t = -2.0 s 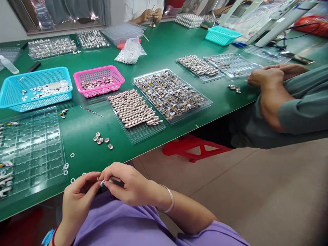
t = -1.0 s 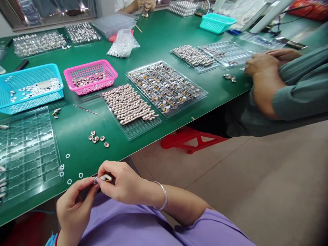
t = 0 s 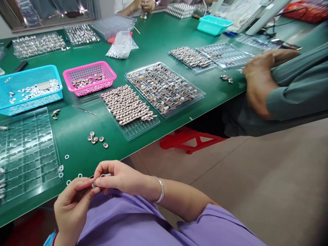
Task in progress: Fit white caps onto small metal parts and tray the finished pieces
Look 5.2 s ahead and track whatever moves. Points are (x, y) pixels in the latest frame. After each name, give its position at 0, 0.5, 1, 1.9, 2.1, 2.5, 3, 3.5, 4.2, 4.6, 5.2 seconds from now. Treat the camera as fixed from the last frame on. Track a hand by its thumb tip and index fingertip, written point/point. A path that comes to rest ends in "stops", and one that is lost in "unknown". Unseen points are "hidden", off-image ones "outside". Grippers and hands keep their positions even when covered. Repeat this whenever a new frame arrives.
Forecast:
white and metal earbud part with orange tab: (99, 181) (99, 185) (102, 188) (95, 184) (96, 185) (96, 184) (100, 187) (101, 189) (99, 191) (99, 192) (98, 189)
left hand: (95, 188)/(92, 185) (98, 190)/(96, 188) (104, 192)/(102, 187) (91, 184)/(91, 173) (91, 182)/(92, 181) (93, 187)/(90, 192) (98, 188)/(93, 193) (100, 189)/(95, 192) (98, 197)/(94, 185) (95, 194)/(98, 187) (98, 191)/(98, 189)
right hand: (92, 188)/(97, 182) (94, 190)/(99, 185) (103, 190)/(98, 192) (100, 197)/(97, 182) (100, 195)/(100, 180) (99, 197)/(100, 181) (98, 198)/(100, 185) (100, 199)/(100, 189) (98, 198)/(99, 193) (97, 199)/(97, 194) (102, 202)/(100, 187)

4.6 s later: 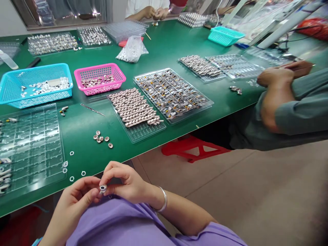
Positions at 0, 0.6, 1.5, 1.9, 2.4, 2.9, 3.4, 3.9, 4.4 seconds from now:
white and metal earbud part with orange tab: (103, 189) (102, 186) (101, 186) (100, 186) (102, 189) (102, 192) (102, 195) (106, 202) (103, 198)
left hand: (99, 190)/(101, 185) (102, 188)/(102, 186) (104, 192)/(101, 188) (104, 190)/(106, 199) (101, 189)/(102, 210) (102, 193)/(104, 213) (102, 198)/(105, 216) (108, 198)/(107, 223) (105, 189)/(108, 210)
right hand: (102, 195)/(101, 190) (106, 198)/(104, 184) (105, 187)/(100, 189) (106, 187)/(100, 189) (106, 194)/(99, 189) (107, 192)/(101, 192) (108, 193)/(103, 200) (106, 200)/(109, 203) (103, 198)/(105, 191)

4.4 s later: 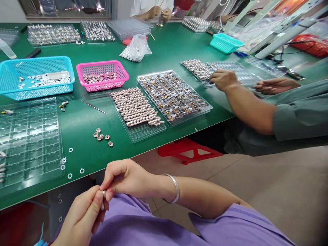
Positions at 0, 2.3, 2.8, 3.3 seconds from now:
white and metal earbud part with orange tab: (104, 197) (1, 120) outside outside
white and metal earbud part with orange tab: (8, 112) hidden outside outside
right hand: (102, 197)/(105, 190) (7, 129)/(7, 123) outside (19, 172)/(35, 162)

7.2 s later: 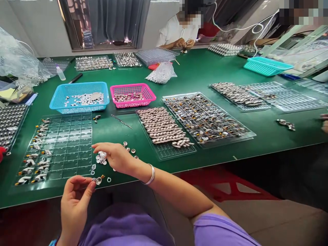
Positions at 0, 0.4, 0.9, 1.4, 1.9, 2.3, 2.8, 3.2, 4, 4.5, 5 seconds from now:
white and metal earbud part with orange tab: (98, 180) (111, 185) (118, 188) (117, 187) (122, 189) (124, 190) (121, 191) (120, 191) (134, 193) (139, 176) (133, 177)
handful of white caps: (101, 158) (115, 152) stops
left hand: (95, 183)/(85, 181) (109, 189)/(94, 189) (113, 194)/(101, 193) (111, 194)/(99, 193) (111, 196)/(102, 193) (112, 194)/(115, 190) (117, 190)/(118, 191) (116, 191)/(117, 196) (112, 193)/(114, 202) (105, 161)/(106, 160) (104, 157)/(103, 156)
right hand: (108, 153)/(93, 155) (108, 200)/(109, 183) (115, 197)/(118, 185) (120, 190)/(121, 192) (120, 191)/(120, 194) (123, 190)/(123, 194) (125, 192)/(125, 194) (123, 195)/(126, 198) (131, 192)/(131, 198) (135, 177)/(135, 178) (131, 180)/(132, 182)

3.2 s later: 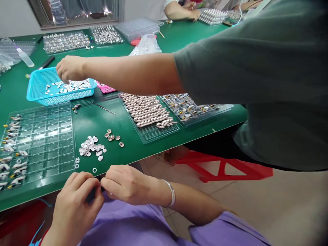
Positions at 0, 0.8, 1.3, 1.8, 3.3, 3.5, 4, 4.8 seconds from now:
white and metal earbud part with orange tab: (101, 184) (113, 185) (121, 165) (115, 167) (56, 107) (89, 151) (90, 148) (99, 165)
left hand: (97, 185)/(99, 190) (93, 188)/(95, 196) (87, 155)/(88, 154) (85, 152)/(85, 151) (76, 153)/(79, 151) (82, 152)/(83, 152) (86, 152)/(88, 151) (95, 175)/(91, 168)
right hand: (103, 189)/(108, 189) (110, 185)/(110, 190) (117, 167)/(117, 168) (113, 171)/(113, 172) (53, 108)/(57, 108) (82, 158)/(86, 157) (89, 150)/(92, 150) (95, 168)/(98, 168)

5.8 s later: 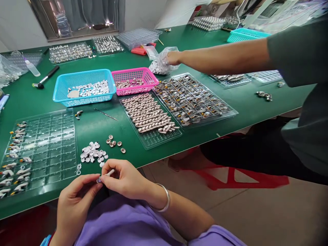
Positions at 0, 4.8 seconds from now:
clear plastic bag of small parts: (164, 62) (84, 26)
right hand: (101, 181)/(105, 181) outside

